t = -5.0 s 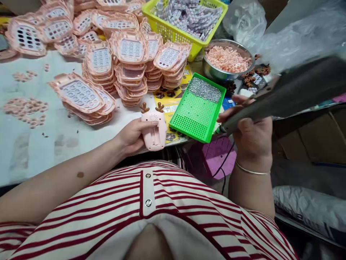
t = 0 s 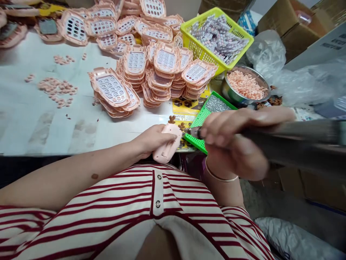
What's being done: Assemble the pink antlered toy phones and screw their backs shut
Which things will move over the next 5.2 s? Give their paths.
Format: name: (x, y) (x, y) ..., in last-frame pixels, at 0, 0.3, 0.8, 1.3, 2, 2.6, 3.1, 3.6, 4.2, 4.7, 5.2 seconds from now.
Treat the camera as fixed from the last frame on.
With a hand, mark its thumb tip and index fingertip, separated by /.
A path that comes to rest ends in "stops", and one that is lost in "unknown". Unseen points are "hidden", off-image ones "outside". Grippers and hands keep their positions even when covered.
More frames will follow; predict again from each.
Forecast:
pink antlered toy phone: (168, 142) (194, 155) (172, 139) (169, 149) (164, 133) (162, 130) (161, 126) (169, 129) (171, 127) (172, 127) (175, 126)
dark electric screwdriver: (276, 140) (310, 144) (285, 142) (277, 148) (261, 158) (243, 161) (261, 177) (272, 147) (272, 154) (260, 175) (256, 164)
green screw tray: (211, 121) (215, 127) (203, 123) (202, 120) stops
left hand: (179, 138)/(177, 136) (200, 165)/(200, 157) (179, 140)/(177, 136) (180, 147)/(180, 144) (169, 121)/(169, 118) (167, 116)/(165, 114) (163, 112)/(162, 110) (174, 126)/(175, 117) (179, 130)/(179, 123) (183, 129)/(180, 123) (187, 130)/(184, 125)
right hand: (224, 141)/(246, 126) (282, 127)/(291, 126) (240, 130)/(251, 123) (226, 138)/(235, 130) (242, 150)/(253, 143) (190, 156)/(202, 149) (225, 168)/(243, 157) (223, 137)/(227, 129) (233, 141)/(239, 136) (213, 165)/(223, 152) (189, 157)/(205, 154)

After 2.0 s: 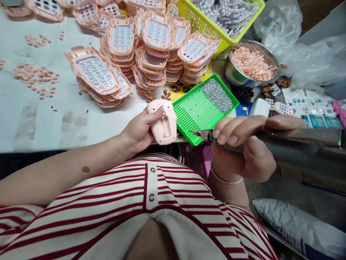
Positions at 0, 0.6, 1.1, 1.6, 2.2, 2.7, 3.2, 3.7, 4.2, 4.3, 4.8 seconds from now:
pink antlered toy phone: (163, 121) (160, 118) (158, 114) (167, 117) (170, 114) (171, 115) (173, 113) (166, 113) (40, 127) (0, 131) outside
dark electric screwdriver: (281, 144) (257, 149) hidden (288, 132) (291, 139) (283, 167) (278, 153) hidden (249, 128) (247, 125) (247, 125)
left hand: (167, 108)/(167, 105) (164, 102)/(162, 100) (160, 97)/(159, 95) (172, 113)/(174, 103) (179, 117)/(178, 109) (183, 116)/(179, 109) (187, 116)/(183, 111) (178, 117)/(175, 107) (7, 119)/(50, 110) outside/(14, 109) outside
right hand: (255, 135)/(269, 126) (189, 145)/(203, 137) (232, 158)/(260, 144) (228, 123)/(233, 114) (241, 126)/(248, 120) (218, 155)/(232, 139) (187, 147)/(207, 142) unknown

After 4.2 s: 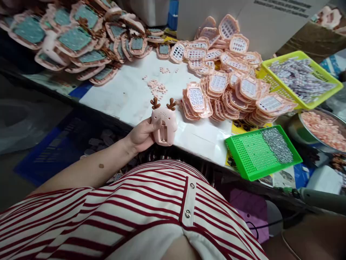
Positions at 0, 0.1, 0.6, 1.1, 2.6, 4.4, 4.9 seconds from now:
pink antlered toy phone: (164, 126) (157, 123) (151, 128) hidden hidden hidden hidden
dark electric screwdriver: (335, 199) (325, 193) stops
pink antlered phone back shell: (73, 40) (73, 40) (73, 40) (70, 24) (170, 108) (186, 117) (188, 123)
pink keypad front shell: (196, 98) (196, 98) (196, 98) (196, 98) (198, 98) (184, 121) (185, 127)
left hand: (164, 119)/(168, 117) (154, 123)/(161, 113) (141, 128)/(150, 117) (92, 50)/(62, 30) (158, 94)/(178, 105) (184, 115)/(179, 103) (183, 117)/(183, 105)

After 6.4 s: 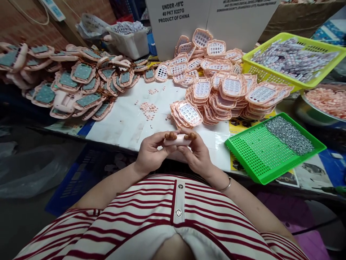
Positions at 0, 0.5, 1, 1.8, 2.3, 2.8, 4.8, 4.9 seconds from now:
dark electric screwdriver: (338, 191) (338, 191) (338, 191) (338, 191) (338, 191) hidden outside outside
pink antlered phone back shell: (177, 142) (179, 135) (160, 128) (180, 132) (178, 139) (210, 158) (243, 167) (243, 167)
pink keypad front shell: (178, 137) (178, 130) (163, 126) (180, 128) (178, 135) hidden hidden hidden
left hand: (177, 144)/(176, 135) (179, 142)/(177, 131) (156, 123)/(172, 117) (180, 142)/(179, 130) (182, 147)/(182, 135) (215, 157)/(219, 151) (260, 165)/(256, 164) (260, 166)/(256, 164)
right hand: (178, 146)/(179, 132) (186, 132)/(188, 123) (163, 145)/(167, 126) (183, 137)/(183, 128) (181, 145)/(181, 138) unknown

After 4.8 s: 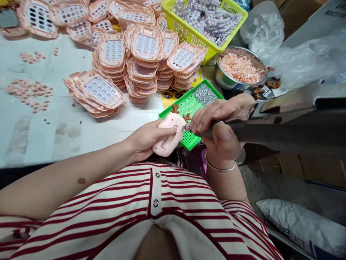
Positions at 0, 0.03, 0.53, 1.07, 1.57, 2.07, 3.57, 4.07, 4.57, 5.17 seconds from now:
dark electric screwdriver: (268, 124) (268, 124) (277, 131) (265, 122) (284, 131) (273, 121) (270, 131) (272, 163) (263, 160) (266, 124)
pink antlered phone back shell: (169, 134) (169, 134) (169, 135) (169, 135) (170, 138) (171, 139) (166, 123) stops
left hand: (181, 129)/(181, 128) (181, 129)/(181, 128) (181, 131)/(181, 127) (182, 132)/(182, 127) (182, 135)/(182, 128) (185, 136)/(180, 134) (174, 114)/(172, 108) (175, 113)/(173, 108) (175, 113)/(172, 107) (175, 111)/(173, 104)
right hand: (208, 124)/(197, 116) (210, 128)/(199, 117) (242, 132)/(246, 120) (218, 120)/(218, 112) unknown

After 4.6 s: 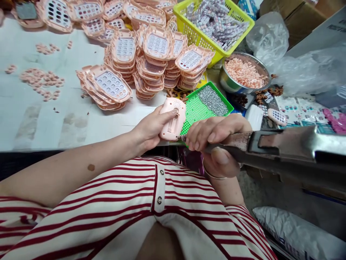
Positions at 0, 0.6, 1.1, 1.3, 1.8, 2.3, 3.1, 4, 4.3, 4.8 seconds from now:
dark electric screwdriver: (268, 150) (269, 124) (264, 121) (271, 139) (259, 151) (255, 152) hidden hidden hidden hidden
pink antlered phone back shell: (172, 119) (172, 118) (170, 116) (173, 113) (172, 114) (173, 115) (96, 111) outside hidden hidden
pink antlered phone back shell: hidden hidden hidden hidden hidden hidden outside outside outside (41, 103)
left hand: (181, 111)/(179, 105) (181, 109)/(180, 102) (177, 105)/(176, 99) (179, 102)/(176, 96) (178, 103)/(176, 100) (180, 106)/(178, 101) (60, 78)/(109, 90) outside outside (51, 113)/outside
right hand: (204, 157)/(210, 144) (220, 119)/(222, 113) (224, 116)/(225, 109) (285, 137)/(258, 125) (204, 148)/(202, 133) (179, 156)/(173, 132) (141, 156)/(159, 110) (62, 131)/(72, 124) (70, 128)/(79, 125) (41, 107)/(64, 101)

